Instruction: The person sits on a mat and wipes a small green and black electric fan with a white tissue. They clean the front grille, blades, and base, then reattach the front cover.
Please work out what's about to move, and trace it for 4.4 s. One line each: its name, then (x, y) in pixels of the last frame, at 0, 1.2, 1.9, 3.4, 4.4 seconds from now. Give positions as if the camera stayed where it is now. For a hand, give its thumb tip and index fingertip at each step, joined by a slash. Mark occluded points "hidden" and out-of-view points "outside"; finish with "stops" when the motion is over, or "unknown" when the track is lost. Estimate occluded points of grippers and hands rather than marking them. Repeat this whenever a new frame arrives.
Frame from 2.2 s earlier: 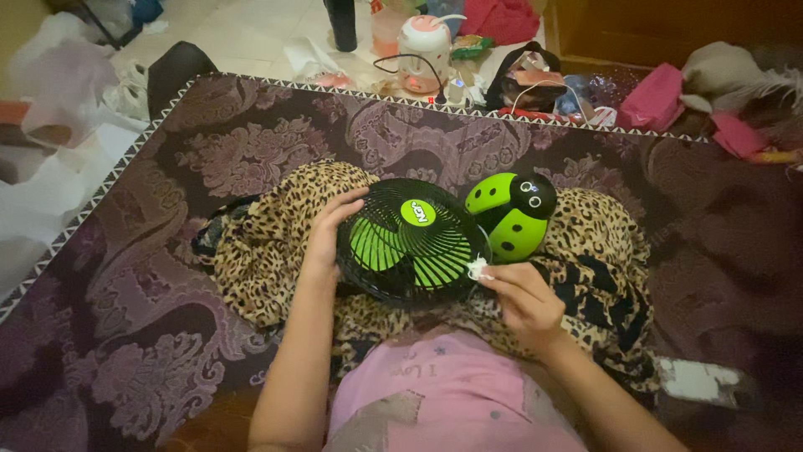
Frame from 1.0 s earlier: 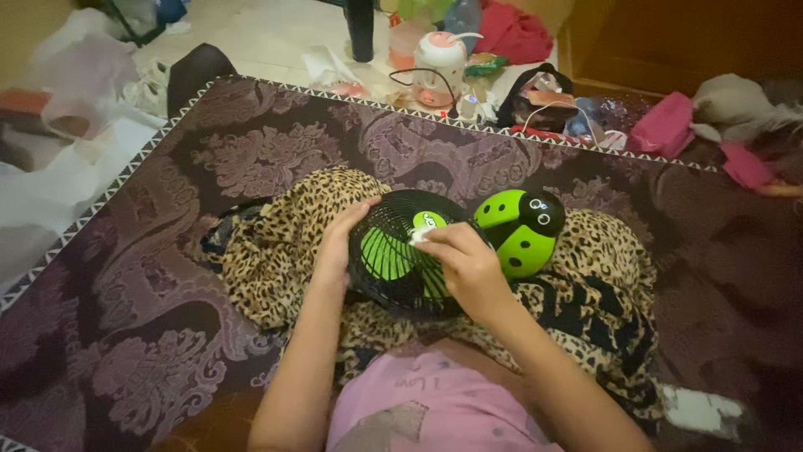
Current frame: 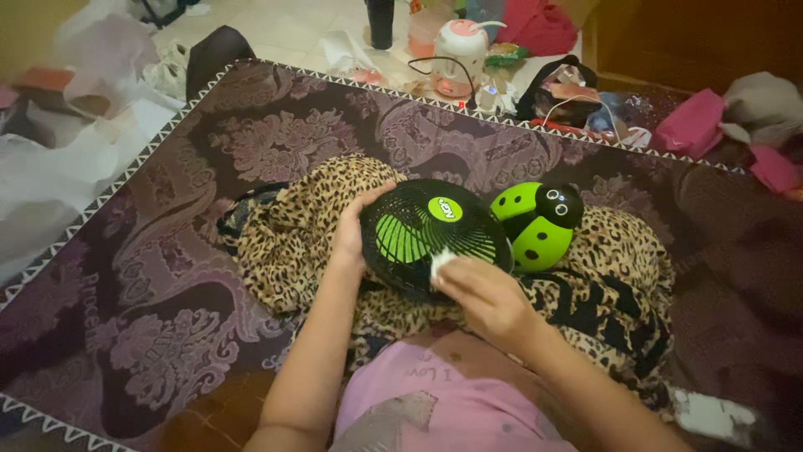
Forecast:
green and black ladybug fan: (445, 236) (452, 248) (456, 239) (463, 260) (461, 250)
crumpled white tissue: (442, 262) (416, 261) (389, 289) (407, 187) (442, 260)
left hand: (370, 197)/(392, 184) (373, 206)/(398, 193) (378, 205)/(398, 186) (359, 202)/(410, 195) (388, 208)/(411, 206)
right hand: (451, 289)/(440, 276) (431, 256)/(413, 247) (400, 297)/(392, 281) (416, 191)/(410, 181) (466, 276)/(458, 263)

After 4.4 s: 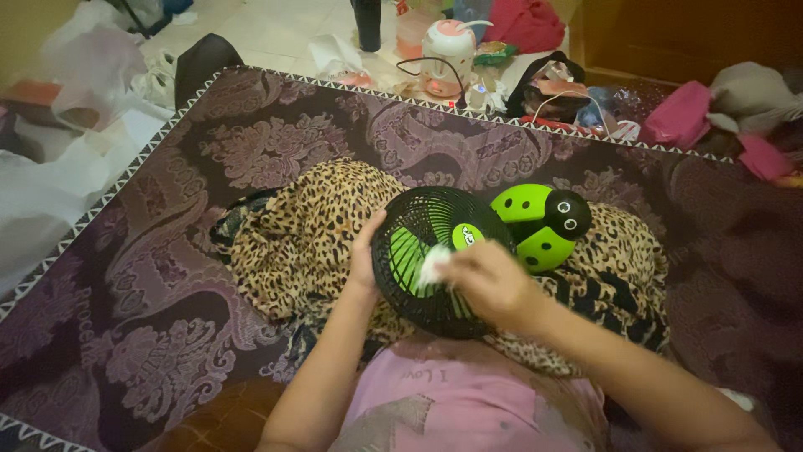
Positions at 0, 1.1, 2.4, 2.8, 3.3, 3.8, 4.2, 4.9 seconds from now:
green and black ladybug fan: (454, 254) (452, 258) (453, 259) (462, 269) (466, 282) (460, 290) (452, 281) (453, 286)
crumpled white tissue: (434, 265) (474, 280) (506, 273) (520, 235) (497, 218) (407, 237) (466, 257) (404, 269)
left hand: (381, 214)/(403, 211) (378, 213)/(400, 213) (376, 217)/(395, 217) (392, 228)/(411, 201) (399, 249)/(427, 200) (388, 264)/(421, 197) (381, 265)/(420, 197) (395, 222)/(424, 201)
right hand: (459, 280)/(450, 268) (496, 301)/(485, 287) (518, 288)/(518, 279) (530, 243)/(531, 237) (508, 227)/(510, 219) (423, 240)/(418, 227) (487, 270)/(468, 254) (448, 280)/(412, 264)

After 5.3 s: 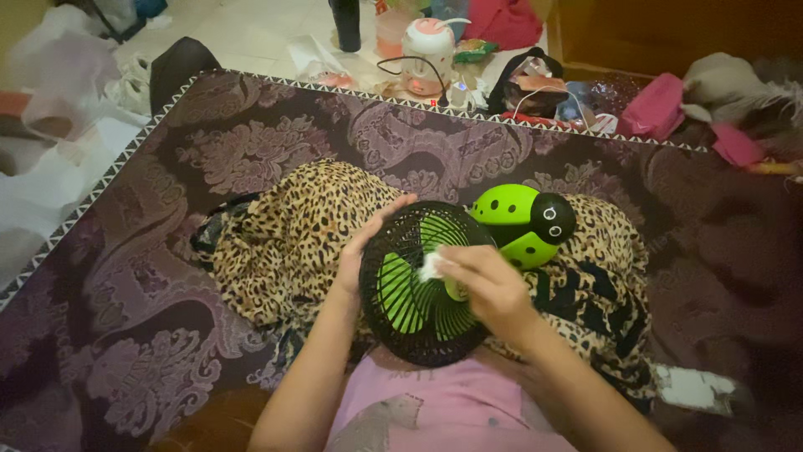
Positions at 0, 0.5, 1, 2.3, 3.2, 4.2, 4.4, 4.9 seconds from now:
crumpled white tissue: (430, 266) (394, 309) (383, 278) (441, 222) (441, 211) (469, 260) (472, 225) (484, 261)
left hand: (377, 218)/(408, 200) (377, 220)/(406, 199) (358, 208)/(408, 201) (381, 229)/(407, 204) (376, 223)/(403, 201) (373, 221)/(389, 201) (372, 222)/(388, 208) (371, 222)/(379, 214)
right hand: (462, 271)/(440, 258) (429, 314)/(411, 302) (417, 285)/(393, 267) (462, 222)/(446, 216) (463, 219)/(441, 207) (490, 269)/(478, 259) (489, 237)/(482, 225) (496, 272)/(491, 262)

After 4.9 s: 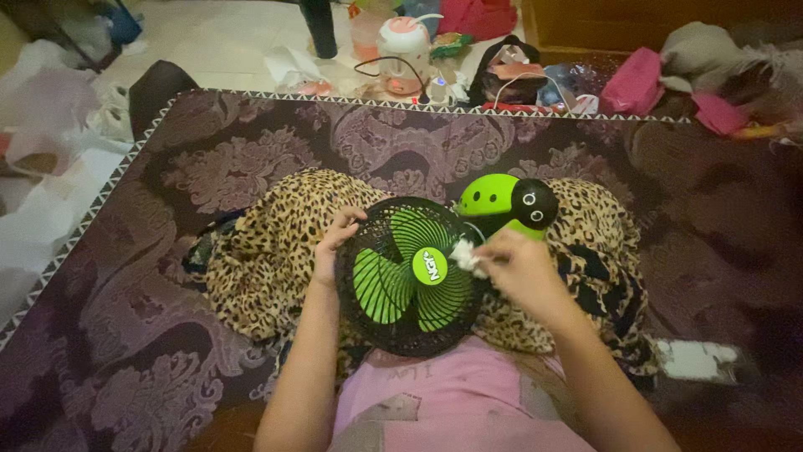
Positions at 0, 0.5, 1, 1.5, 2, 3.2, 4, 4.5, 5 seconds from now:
green and black ladybug fan: (420, 270) (422, 272) (420, 269) (422, 272) (420, 270) (419, 266) (414, 262) (408, 246) (406, 236)
crumpled white tissue: (467, 256) (476, 230) (470, 221) (450, 236) (456, 244) (481, 245) (458, 285) (487, 267) (474, 245)
left hand: (353, 228)/(361, 220) (352, 228)/(361, 218) (351, 227)/(361, 217) (355, 229)/(367, 210) (351, 227)/(362, 207) (345, 223)/(357, 214) (336, 220)/(347, 207) (326, 216)/(338, 203) (322, 221)/(333, 205)
right hand: (480, 265)/(474, 256) (488, 242)/(487, 233) (481, 229)/(477, 218) (464, 247)/(445, 243) (466, 237)/(450, 227) (485, 253)/(482, 241) (469, 295)/(467, 286) (494, 264)/(492, 256) (472, 265)/(471, 239)

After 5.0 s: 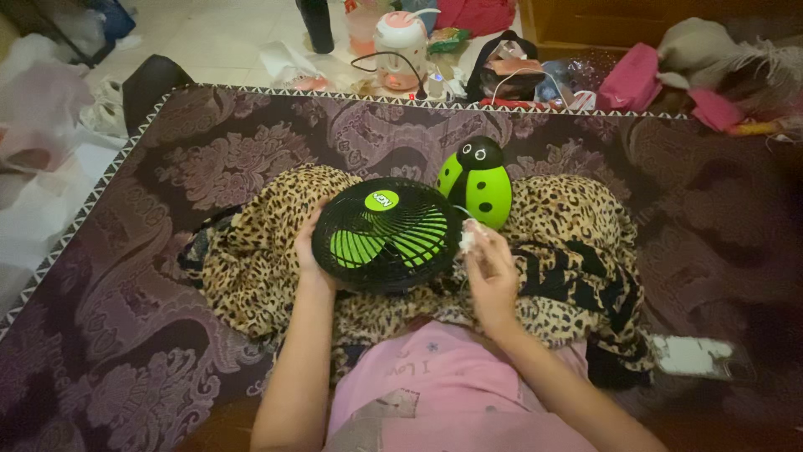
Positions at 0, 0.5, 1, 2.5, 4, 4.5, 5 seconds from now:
green and black ladybug fan: (401, 230) (406, 231) (437, 219) (427, 235) (437, 208) (441, 207) (432, 211)
crumpled white tissue: (468, 237) (483, 240) hidden (422, 148) (431, 197) (454, 184) (419, 151)
left hand: (317, 214)/(328, 198) (320, 215)/(329, 199) (361, 218)/(366, 185) (349, 227)/(366, 221) (377, 217)/(363, 211) stops
right hand: (466, 257)/(466, 231) (481, 244)/(475, 232) (457, 247)/(500, 175) (433, 141)/(429, 131) (442, 207)/(436, 201) (457, 196)/(458, 184) (423, 173)/(416, 166)

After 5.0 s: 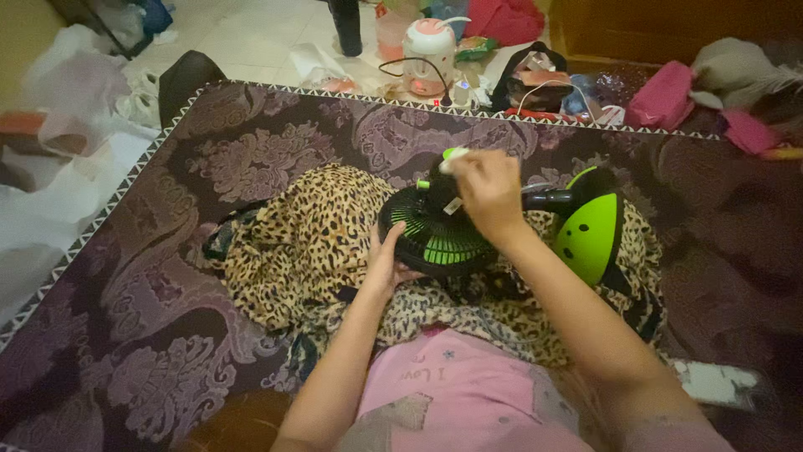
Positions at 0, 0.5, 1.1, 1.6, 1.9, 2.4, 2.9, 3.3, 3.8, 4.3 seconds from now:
crumpled white tissue: (453, 159) (473, 229) (438, 226) (454, 230) (440, 231) (438, 223) (436, 231) (440, 191) (433, 240) (462, 219)
right hand: (455, 181)/(449, 174) (479, 240)/(474, 230) (460, 244)/(443, 233) (462, 239)/(459, 223) (450, 242)/(451, 233) (450, 234)/(449, 228) (448, 240)/(445, 234) (448, 207)/(446, 199) (445, 251)/(444, 245) (472, 228)/(475, 224)

